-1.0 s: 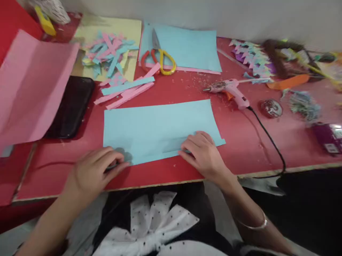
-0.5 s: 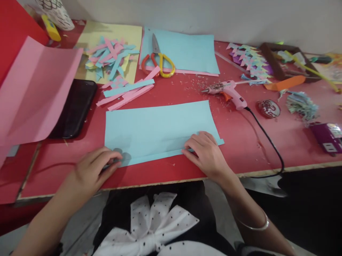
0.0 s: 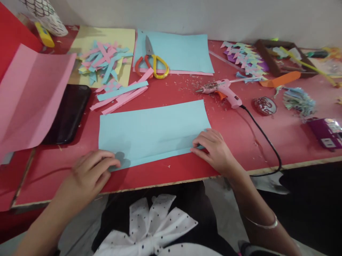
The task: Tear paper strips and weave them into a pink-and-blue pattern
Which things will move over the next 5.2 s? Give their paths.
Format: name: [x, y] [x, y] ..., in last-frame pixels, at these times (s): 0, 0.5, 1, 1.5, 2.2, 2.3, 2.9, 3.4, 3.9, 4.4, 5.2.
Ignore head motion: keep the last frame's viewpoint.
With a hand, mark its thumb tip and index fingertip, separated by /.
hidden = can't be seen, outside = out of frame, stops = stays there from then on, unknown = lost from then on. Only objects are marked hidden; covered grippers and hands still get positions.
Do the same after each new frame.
left hand: [105, 164]/[116, 168] [193, 183]/[191, 152] [191, 184]/[190, 153] [184, 184]/[186, 152] [179, 184]/[181, 153] [179, 184]/[181, 154] [178, 184]/[180, 154] [178, 183]/[180, 154] [176, 183]/[179, 154] [164, 155]/[170, 145] [153, 152]/[161, 153]
right hand: [192, 146]/[196, 150] [191, 145]/[195, 150] [198, 145]/[204, 149] [204, 141]/[209, 147] [210, 141]/[214, 147] [211, 141]/[215, 147] [186, 153]/[185, 147] [202, 147]/[206, 145] [228, 143]/[226, 141] [177, 154]/[176, 146] [175, 151]/[173, 155]

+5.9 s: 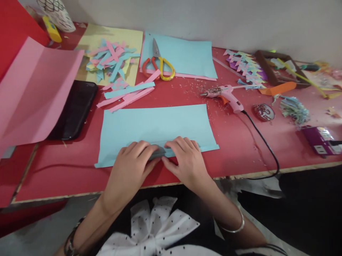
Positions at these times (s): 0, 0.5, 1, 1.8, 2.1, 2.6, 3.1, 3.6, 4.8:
left hand: [156, 156]/[157, 152] [153, 154]/[150, 161] [154, 154]/[149, 161] [161, 155]/[151, 155] [153, 155]/[146, 157] [112, 165]/[109, 159] [87, 142]/[95, 129] [156, 154]/[157, 156] [94, 153]/[105, 147]
right hand: [165, 155]/[165, 150] [168, 153]/[167, 153] [187, 151]/[187, 152] [170, 154]/[167, 152] [170, 154]/[171, 157] [172, 152]/[171, 158] [171, 152]/[171, 157] stops

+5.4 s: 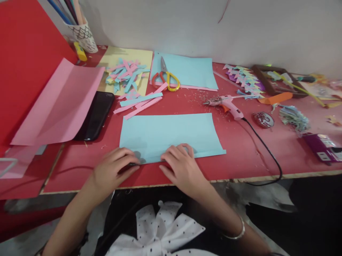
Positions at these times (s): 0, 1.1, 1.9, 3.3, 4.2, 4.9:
left hand: [137, 163]/[137, 165] [118, 160]/[114, 163] [135, 179]/[141, 166] [136, 180]/[141, 166] [134, 181]/[143, 163] [110, 181]/[115, 167]
right hand: [161, 163]/[163, 164] [147, 157]/[151, 163] [146, 159]/[150, 162] [146, 161]/[152, 160] [194, 149]/[199, 154] [221, 150]/[218, 152]

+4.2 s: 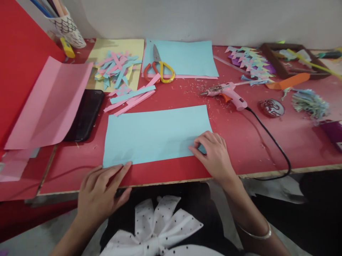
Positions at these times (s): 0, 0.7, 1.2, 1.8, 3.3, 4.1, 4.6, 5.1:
light blue paper sheet with folded edge: [159, 136] [160, 135] [156, 136] [153, 140] [157, 135] [156, 132] [159, 134] [159, 135]
left hand: [127, 181]/[132, 164] [103, 181]/[107, 167] [151, 171]/[154, 153] [192, 184]/[192, 155] [164, 151]/[157, 156] [136, 154]/[135, 150] [102, 156]/[114, 148] [111, 161]/[119, 154]
right hand: [191, 145]/[196, 150] [220, 145]/[218, 147] [205, 157]/[202, 148] [203, 153]/[202, 148] [213, 149]/[215, 158] [170, 178]/[165, 156] [197, 174]/[199, 149] [205, 162]/[194, 153]

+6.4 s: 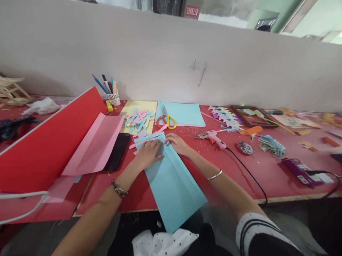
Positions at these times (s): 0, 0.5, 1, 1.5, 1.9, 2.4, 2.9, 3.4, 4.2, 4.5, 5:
light blue paper sheet with folded edge: [172, 182] [170, 184] [170, 185] [170, 186] [171, 187] [172, 187] [175, 186] [197, 191] [192, 189] stops
left hand: [160, 154]/[162, 144] [159, 153]/[160, 144] [159, 153]/[160, 146] [160, 153]/[161, 145] [160, 153]/[162, 145] [160, 152]/[160, 139] [159, 142]/[155, 131] [159, 159]/[158, 159] [160, 179]/[161, 167] [160, 180]/[161, 166] [158, 181]/[161, 168]
right hand: [172, 142]/[163, 145] [168, 153]/[166, 147] [167, 152]/[165, 147] [171, 151]/[170, 145] [172, 151]/[171, 146] [171, 152]/[170, 147] [173, 149]/[174, 147] [184, 163]/[181, 164] [163, 161]/[160, 161] [165, 165]/[162, 162] [165, 165]/[164, 161]

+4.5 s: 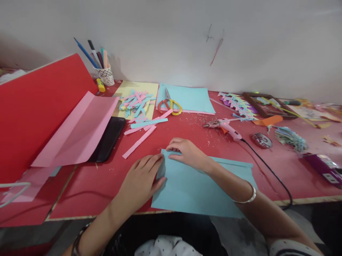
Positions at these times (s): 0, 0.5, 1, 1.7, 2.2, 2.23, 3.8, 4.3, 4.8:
light blue paper sheet with folded edge: [202, 186] [202, 185] [202, 186] [208, 189] [210, 185] [210, 185] [205, 186] [206, 185] [214, 191]
right hand: [168, 157]/[165, 154] [168, 157]/[167, 152] [190, 152]/[180, 150] [185, 161]/[179, 159] [184, 155]/[179, 155] [184, 155]/[179, 155] [164, 159]/[159, 154] [165, 157]/[162, 156] [195, 162]/[188, 160]

